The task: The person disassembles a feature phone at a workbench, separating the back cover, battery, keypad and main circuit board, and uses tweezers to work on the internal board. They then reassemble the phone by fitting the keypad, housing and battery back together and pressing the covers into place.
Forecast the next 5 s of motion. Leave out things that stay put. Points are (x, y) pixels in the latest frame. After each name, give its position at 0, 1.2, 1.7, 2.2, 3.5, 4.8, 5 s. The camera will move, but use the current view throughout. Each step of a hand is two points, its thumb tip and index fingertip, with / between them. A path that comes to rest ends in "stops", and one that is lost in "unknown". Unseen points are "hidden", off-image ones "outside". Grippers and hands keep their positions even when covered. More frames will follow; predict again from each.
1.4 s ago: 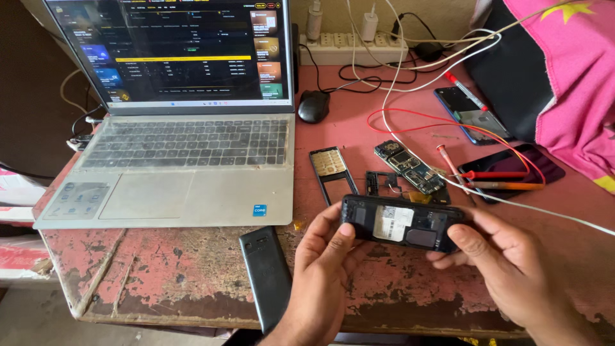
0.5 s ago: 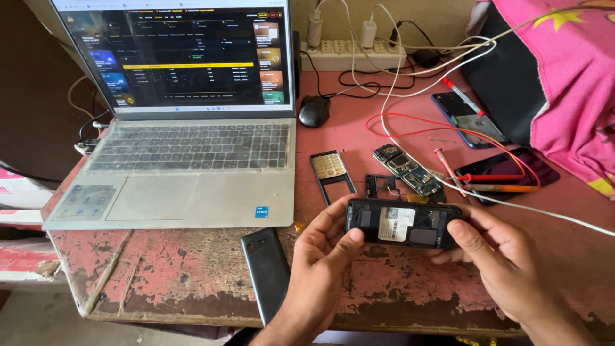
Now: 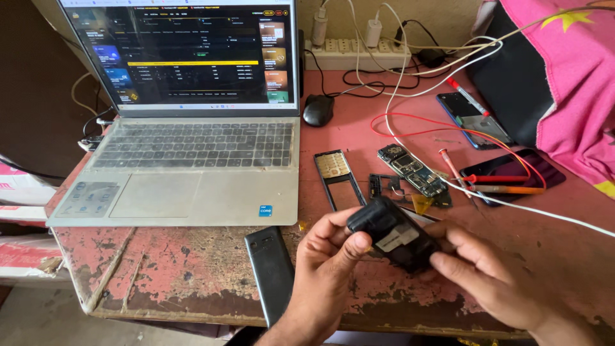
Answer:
black feature phone with blue circuit board: (396, 235) (413, 256) (419, 257) (410, 271) (385, 266) (371, 232) (371, 234)
black rear housing frame with speaker: (398, 236) (414, 261) (420, 262) (414, 271) (430, 248) (419, 211) (419, 211)
left hand: (364, 237)/(367, 214) (407, 267)/(404, 246) (406, 273)/(408, 238) (400, 263)/(406, 212) (371, 255)/(384, 223) (361, 241)/(350, 198) (360, 244)/(346, 200)
right hand: (435, 258)/(420, 241) (435, 273)/(437, 235) (436, 263)/(442, 236) (434, 231)/(432, 202) (432, 231)/(446, 209) (424, 273)/(413, 229) (425, 265)/(416, 228)

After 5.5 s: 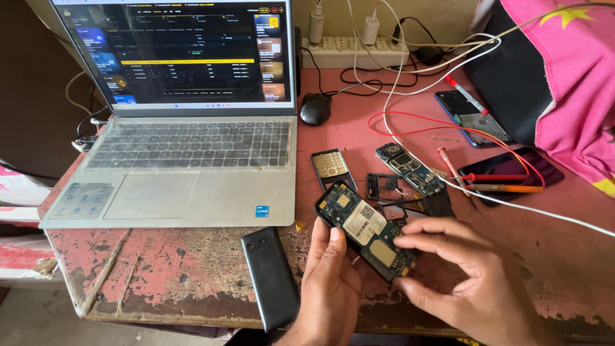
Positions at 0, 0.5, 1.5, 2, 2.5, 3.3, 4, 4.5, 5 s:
black feature phone with blue circuit board: (368, 231) (363, 231) (363, 234) (376, 234) (407, 259) (407, 269) (405, 271) (412, 291) (416, 264)
left hand: (335, 235)/(341, 208) (336, 227)/(338, 200) (356, 237)/(352, 213) (365, 238)/(363, 213) (388, 253)/(389, 236) (390, 254)/(396, 248) (396, 264)/(399, 243) (400, 284)/(403, 265) (398, 273)/(407, 253)
right hand: (402, 283)/(397, 242) (399, 283)/(394, 245) (403, 257)/(398, 249) (416, 262)/(414, 240) (416, 260)/(410, 250) (420, 257)/(408, 248) (419, 261)/(410, 237) (433, 257)/(430, 262) (429, 260)/(429, 240)

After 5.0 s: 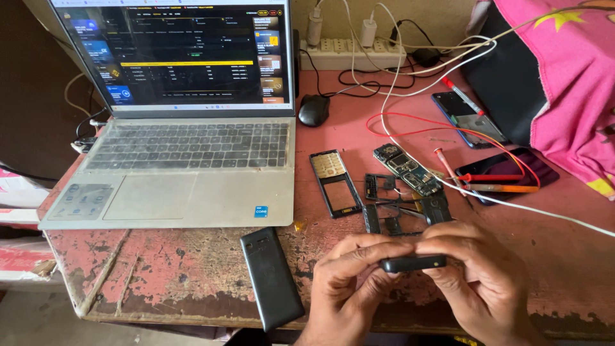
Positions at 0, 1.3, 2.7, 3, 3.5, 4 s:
black feature phone with blue circuit board: (413, 263) (358, 256) (355, 256) (355, 253) (361, 255) (377, 274)
black rear housing frame with speaker: (407, 214) (449, 184) (440, 217) (482, 191) (508, 182) (440, 202)
piece of yellow tape: hidden (427, 204) (397, 246) (439, 213) hidden hidden
left hand: (396, 273)/(405, 252) (375, 255)/(356, 215) (395, 257)/(360, 223) (385, 250)/(356, 219) (368, 255)/(361, 221) (389, 268)/(384, 212)
right hand: (426, 259)/(426, 239) (469, 206)/(438, 186) (413, 252)/(403, 237) (455, 215)/(456, 203) (466, 206)/(478, 195) (460, 218)/(431, 210)

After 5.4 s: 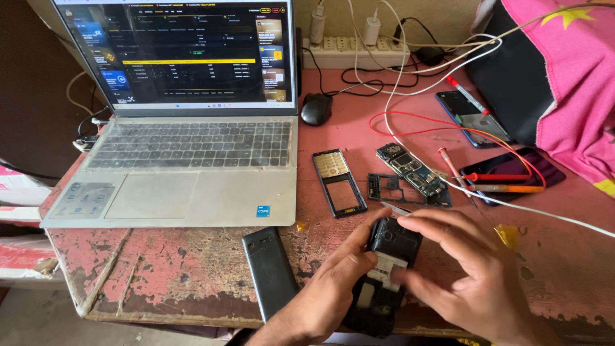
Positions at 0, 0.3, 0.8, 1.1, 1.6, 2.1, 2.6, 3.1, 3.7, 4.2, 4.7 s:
black feature phone with blue circuit board: (381, 277) (378, 276) (383, 281) (382, 277) (389, 280) (395, 281) (399, 284) (396, 291) (412, 255) (415, 256) (386, 228)
black rear housing frame with speaker: (385, 275) (411, 279) (386, 280) (384, 277) (390, 281) (397, 282) (400, 284) (396, 291) (413, 259) (418, 258) (390, 228)
left hand: (368, 261)/(389, 217) (364, 259)/(388, 215) (382, 251)/(396, 225) (380, 249)/(389, 216) (385, 259)/(402, 236) (386, 255)/(396, 237) (383, 255)/(402, 239) (380, 241)/(396, 244) (397, 260)/(400, 241) (397, 258)/(401, 209) (372, 236)/(375, 193)
right hand: (402, 269)/(407, 218) (418, 255)/(418, 214) (404, 263)/(403, 220) (406, 262)/(406, 221) (419, 253)/(406, 229) (428, 256)/(415, 230) (429, 251)/(414, 228) (417, 260)/(402, 239) (424, 265)/(429, 241) (448, 236)/(444, 208) (393, 299)/(403, 233)

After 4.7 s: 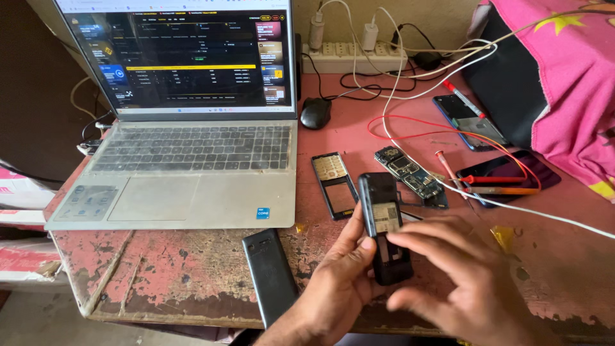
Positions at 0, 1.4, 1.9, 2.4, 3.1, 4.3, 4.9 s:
black feature phone with blue circuit board: (384, 230) (380, 245) (384, 247) (406, 260) (422, 269) (423, 294) (423, 298)
black rear housing frame with speaker: (387, 229) (440, 209) (417, 232) (392, 228) stops
left hand: (371, 237)/(374, 195) (364, 231)/(384, 226) (370, 235)/(389, 231) (378, 246)/(380, 241) (392, 257)/(388, 258) (394, 273)/(393, 275) (394, 279)/(389, 286)
right hand: (391, 300)/(400, 235) (457, 245)/(447, 203) (425, 238)/(432, 214) (419, 248)/(395, 234) (420, 251)/(410, 243) (415, 255)/(410, 243) (417, 257)/(407, 249)

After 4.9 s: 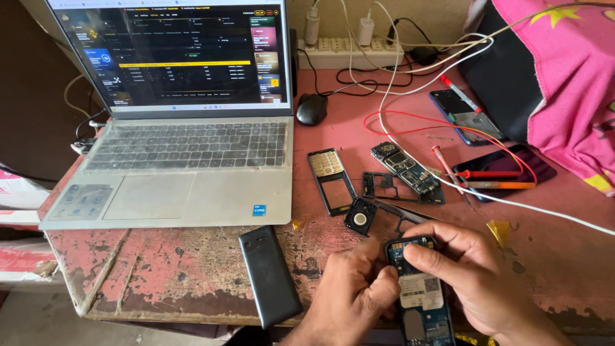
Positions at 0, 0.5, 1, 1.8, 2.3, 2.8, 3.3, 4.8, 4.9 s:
black feature phone with blue circuit board: (420, 293) (419, 295) (418, 285) (419, 287) (432, 267) (402, 233) (402, 276) (408, 220) (409, 220)
left hand: (391, 275)/(386, 281) (395, 282)/(386, 281) (398, 268)/(393, 261) (398, 264)/(397, 254) (411, 289)/(413, 268) (392, 255)/(387, 243) (379, 261)/(379, 258) (392, 255)/(385, 251) (395, 253)/(388, 253)
right hand: (414, 253)/(405, 244) (415, 258)/(416, 256) (416, 251)/(413, 236) (422, 240)/(410, 229) (443, 221)/(434, 208) (410, 260)/(403, 241) (418, 253)/(413, 243) (411, 250)/(411, 230) (410, 247)/(411, 228)

